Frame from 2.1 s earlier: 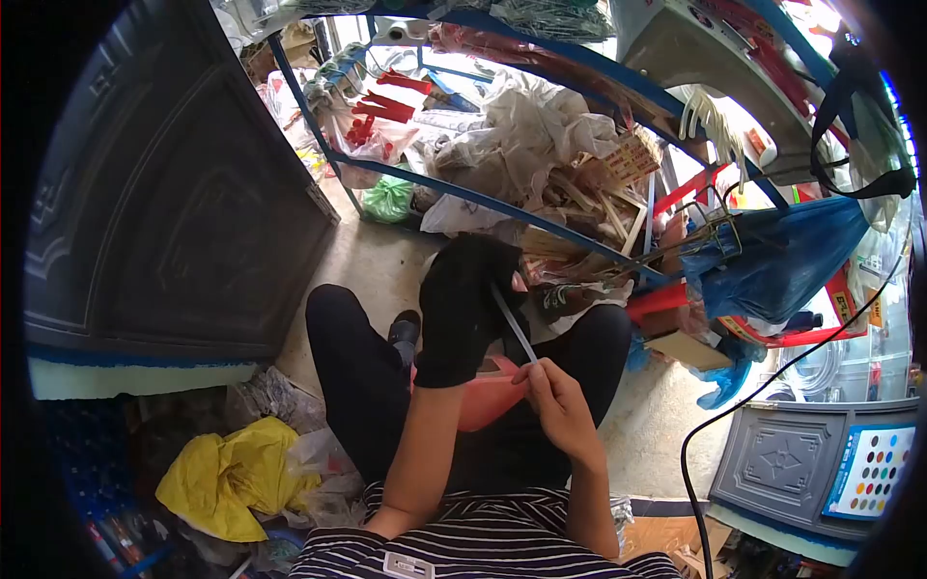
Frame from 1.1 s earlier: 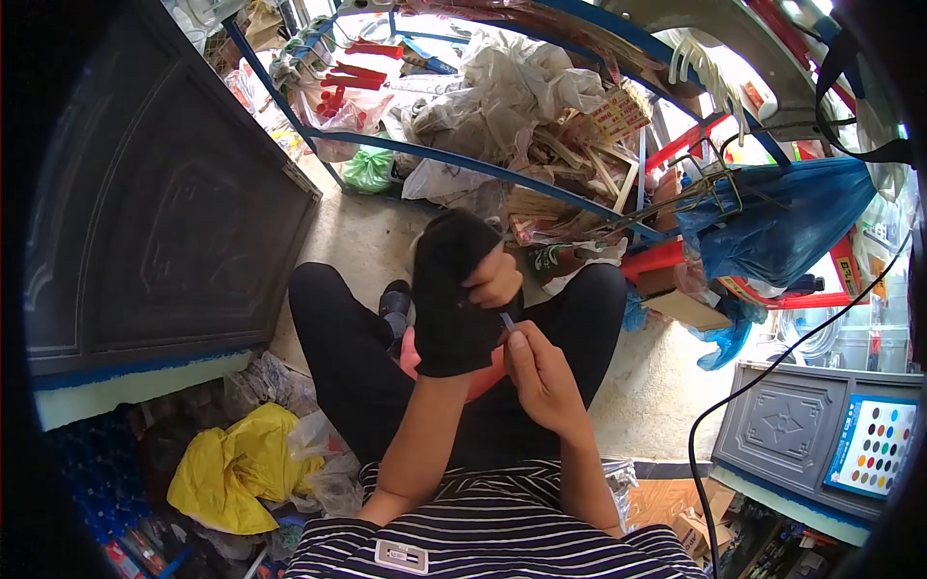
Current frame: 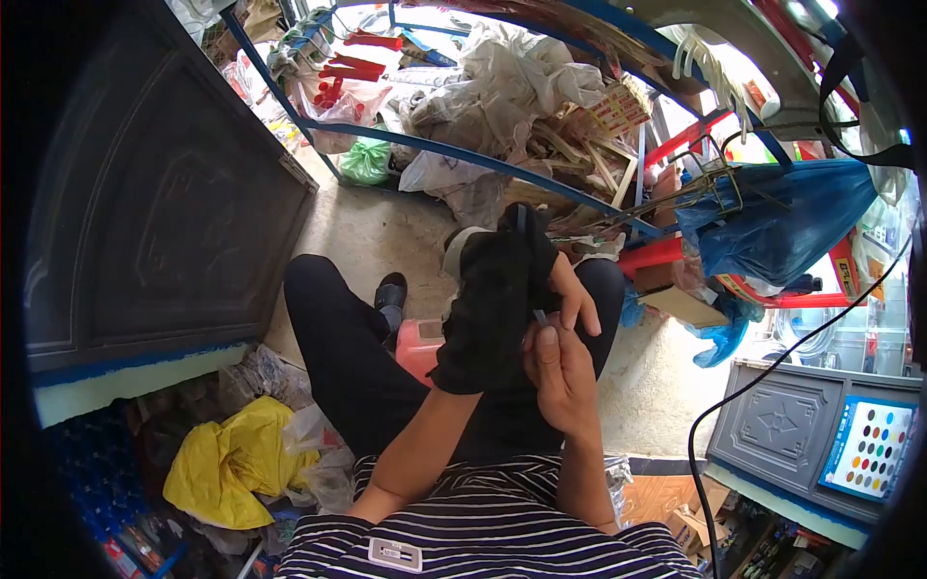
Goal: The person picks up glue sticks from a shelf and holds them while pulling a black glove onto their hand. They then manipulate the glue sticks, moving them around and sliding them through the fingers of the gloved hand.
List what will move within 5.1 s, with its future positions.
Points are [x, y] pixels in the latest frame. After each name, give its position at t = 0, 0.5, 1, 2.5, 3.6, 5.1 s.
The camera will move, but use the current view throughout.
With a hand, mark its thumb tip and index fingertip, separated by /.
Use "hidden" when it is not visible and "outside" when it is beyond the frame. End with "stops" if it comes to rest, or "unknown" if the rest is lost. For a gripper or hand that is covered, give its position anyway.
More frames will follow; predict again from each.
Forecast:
translucent glue stick: [540, 317] [566, 235] [615, 228] [574, 246] [487, 275] [489, 296]
left hand: [531, 246]/[557, 317] [564, 289]/[577, 325] [571, 292]/[577, 279] [501, 290]/[502, 251] [486, 227]/[479, 185] [437, 228]/[432, 217]
right hand: [546, 327]/[528, 346] [547, 325]/[535, 313] [567, 312]/[570, 284] [546, 293]/[542, 261] [503, 325]/[477, 310] [533, 322]/[493, 343]

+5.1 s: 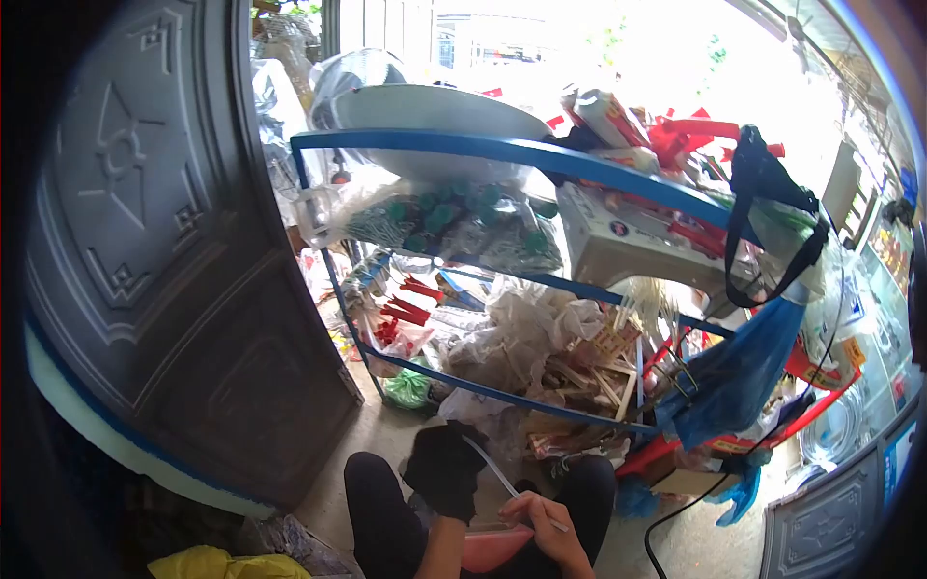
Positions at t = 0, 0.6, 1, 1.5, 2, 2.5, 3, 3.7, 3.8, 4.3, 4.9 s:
translucent glue stick: [505, 483] [514, 483] [521, 417] [650, 415] [690, 322] [653, 299] hidden hidden hidden hidden [482, 431]
left hand: [474, 444]/[471, 437] [502, 455]/[503, 439] [519, 466]/[525, 452] [581, 515]/[585, 500] [506, 433]/[510, 438] [489, 420]/[494, 415] [495, 428]/[495, 422] [356, 415]/[355, 403] [340, 426]/[338, 416] [319, 441]/[317, 437] [377, 395]/[381, 394]
right hand: [534, 497]/[508, 514] [530, 494]/[517, 487] [523, 506]/[526, 482] [632, 421]/[617, 421] [695, 341]/[695, 331] [658, 300]/[664, 297] [666, 303]/[667, 295] [517, 483]/[515, 484] [514, 479]/[512, 479] [504, 448]/[505, 443] [507, 436]/[526, 417]

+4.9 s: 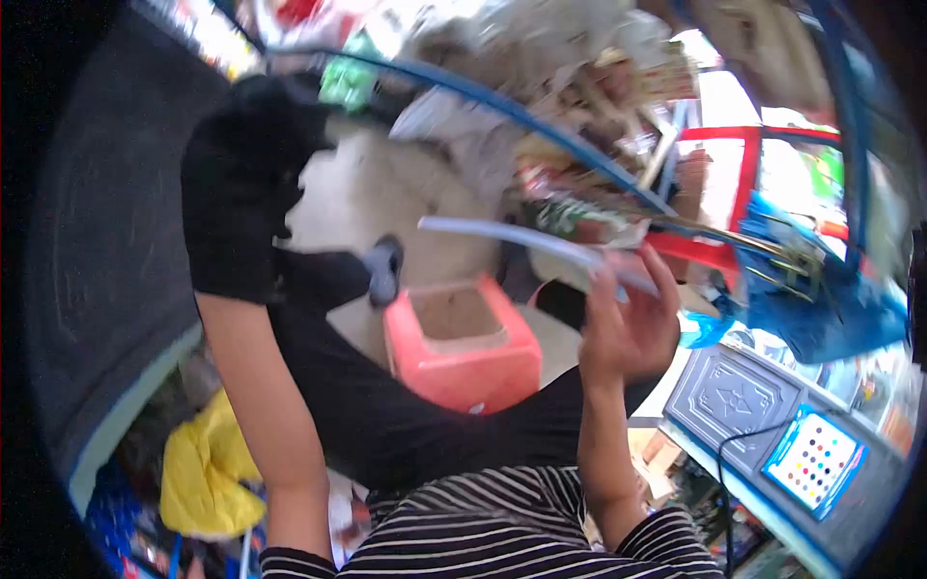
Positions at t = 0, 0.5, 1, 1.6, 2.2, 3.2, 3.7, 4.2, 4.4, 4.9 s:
translucent glue stick: [536, 242] [891, 410] [915, 285] hidden hidden hidden hidden hidden hidden hidden
translucent glue stick: hidden hidden hidden hidden hidden [399, 191] [466, 279] [486, 317] [490, 294] [486, 294]
left hand: [269, 160]/[281, 145] [222, 132]/[242, 122] [244, 141]/[277, 148] [267, 92]/[294, 78] [314, 97]/[332, 81] [302, 108]/[315, 93] [409, 164]/[393, 169] [478, 147]/[496, 202] [433, 126]/[449, 178] [440, 127]/[448, 179]
right hand: [594, 272]/[647, 249] [862, 493]/[868, 494] [897, 320]/[912, 298] unknown

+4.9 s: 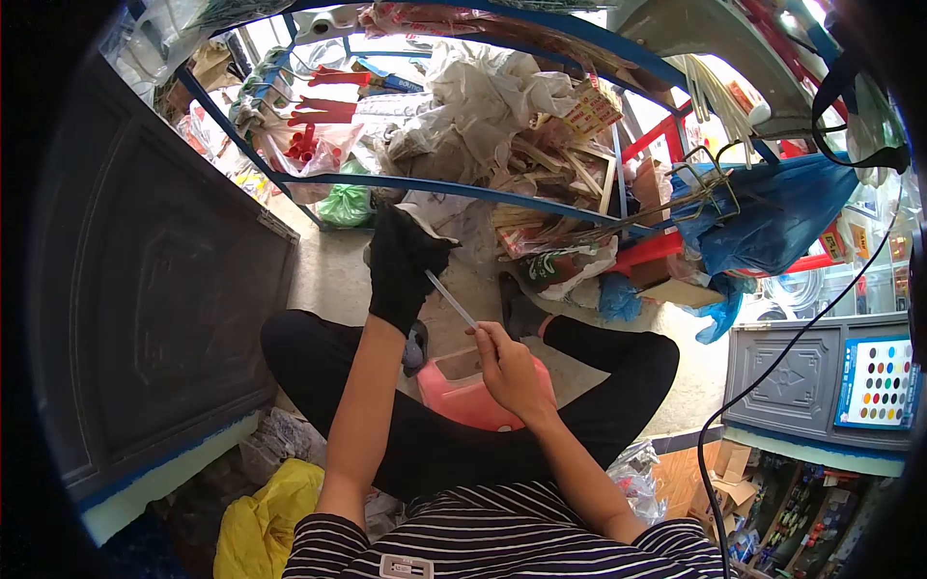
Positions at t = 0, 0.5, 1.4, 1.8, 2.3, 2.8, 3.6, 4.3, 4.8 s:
translucent glue stick: [453, 303] [552, 263] [538, 254] [526, 265] [790, 216] [791, 121] [742, 100] hidden hidden
left hand: [396, 208]/[407, 235] [501, 311]/[499, 302] [434, 239]/[470, 229] [407, 258]/[448, 259] [435, 242]/[405, 226] [391, 226]/[399, 216] [375, 231]/[383, 218] [353, 222]/[359, 197] [361, 188]/[366, 175]
right hand: [481, 334]/[475, 332] [579, 266]/[566, 260] [631, 272]/[612, 265] [629, 272]/[611, 267] [852, 312]/[844, 284] [826, 173]/[820, 153] [775, 134]/[773, 125] [738, 115]/[733, 102] [157, 60]/[160, 47]

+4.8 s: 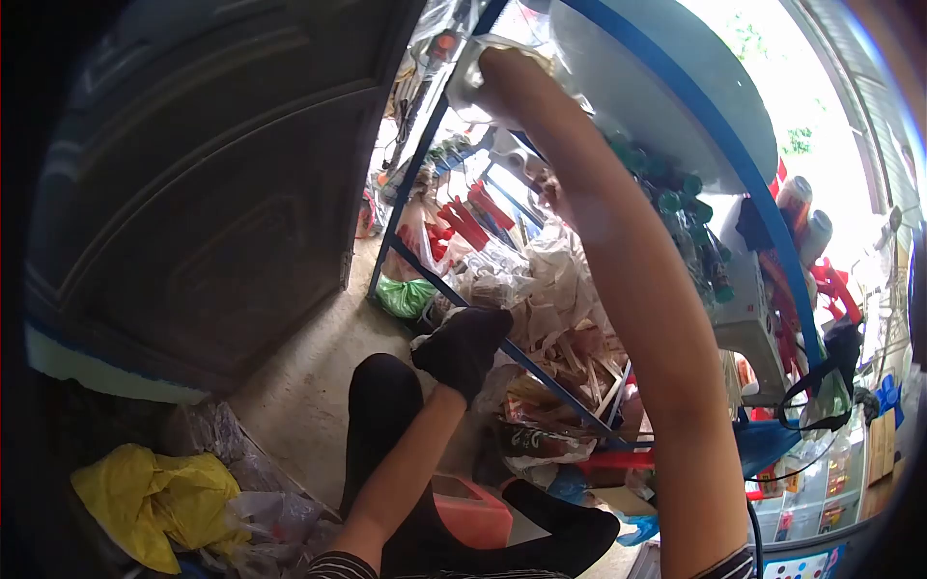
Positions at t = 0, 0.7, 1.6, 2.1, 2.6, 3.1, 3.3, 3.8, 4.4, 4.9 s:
bunch of translucent glue sticks: hidden hidden [619, 123] [556, 413] [573, 441] [550, 435] [542, 437] [549, 437] [568, 443] [577, 452]
left hand: [498, 329]/[505, 320] [486, 318]/[491, 311] [485, 332]/[492, 309] [517, 373]/[523, 371] [505, 370]/[510, 389] [520, 374]/[523, 390] [525, 374]/[529, 390] [538, 385]/[545, 395] [537, 393]/[532, 401] [504, 365]/[506, 378]
right hand: [472, 93]/[478, 81] [517, 101]/[524, 96] [662, 170]/[670, 172] [550, 464]/[555, 459] [559, 474]/[549, 476] [537, 474]/[529, 476] [530, 475]/[526, 475] [540, 475]/[532, 477] [554, 476]/[538, 484] [559, 475]/[542, 474]

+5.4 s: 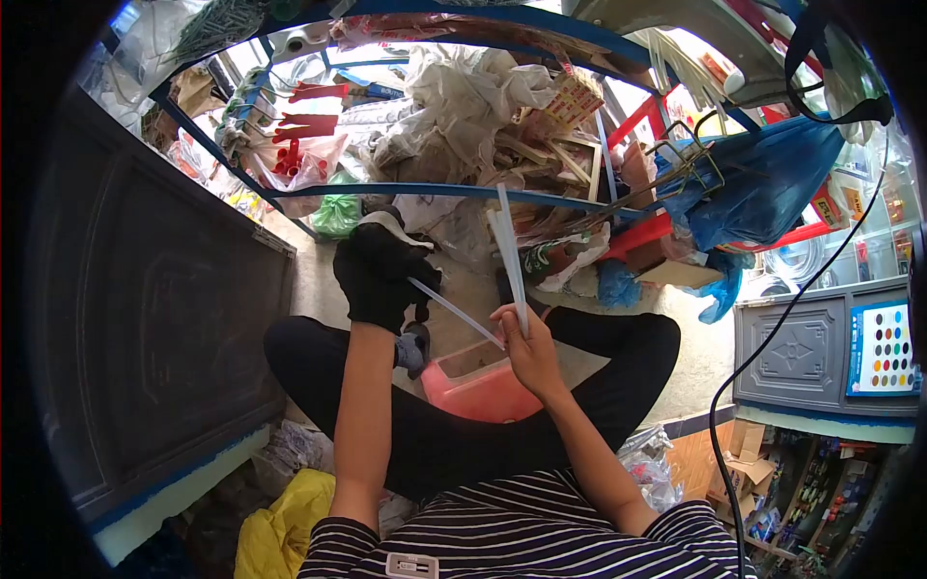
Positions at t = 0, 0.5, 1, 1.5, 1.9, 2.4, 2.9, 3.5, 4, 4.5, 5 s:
bunch of translucent glue sticks: [513, 271] [474, 279] [489, 273] [480, 275] [474, 280] [468, 279] [462, 282] [460, 287] [469, 277] [436, 292] [457, 293]
left hand: [352, 230]/[362, 248] [385, 220]/[390, 236] [406, 221]/[410, 246] [403, 223]/[413, 233] [404, 219]/[416, 245] [389, 214]/[400, 240] [408, 224]/[437, 220] [409, 225]/[442, 225] [428, 240]/[452, 241] [396, 225]/[425, 229] [404, 227]/[427, 228]
right hand: [506, 311]/[496, 321] [485, 325]/[478, 331] [493, 325]/[486, 332] [488, 325]/[484, 333] [481, 331]/[479, 335] [479, 328]/[475, 335] [464, 333]/[460, 340] [474, 336]/[472, 340] [483, 329]/[483, 336] [465, 342]/[462, 342] [474, 341]/[473, 342]

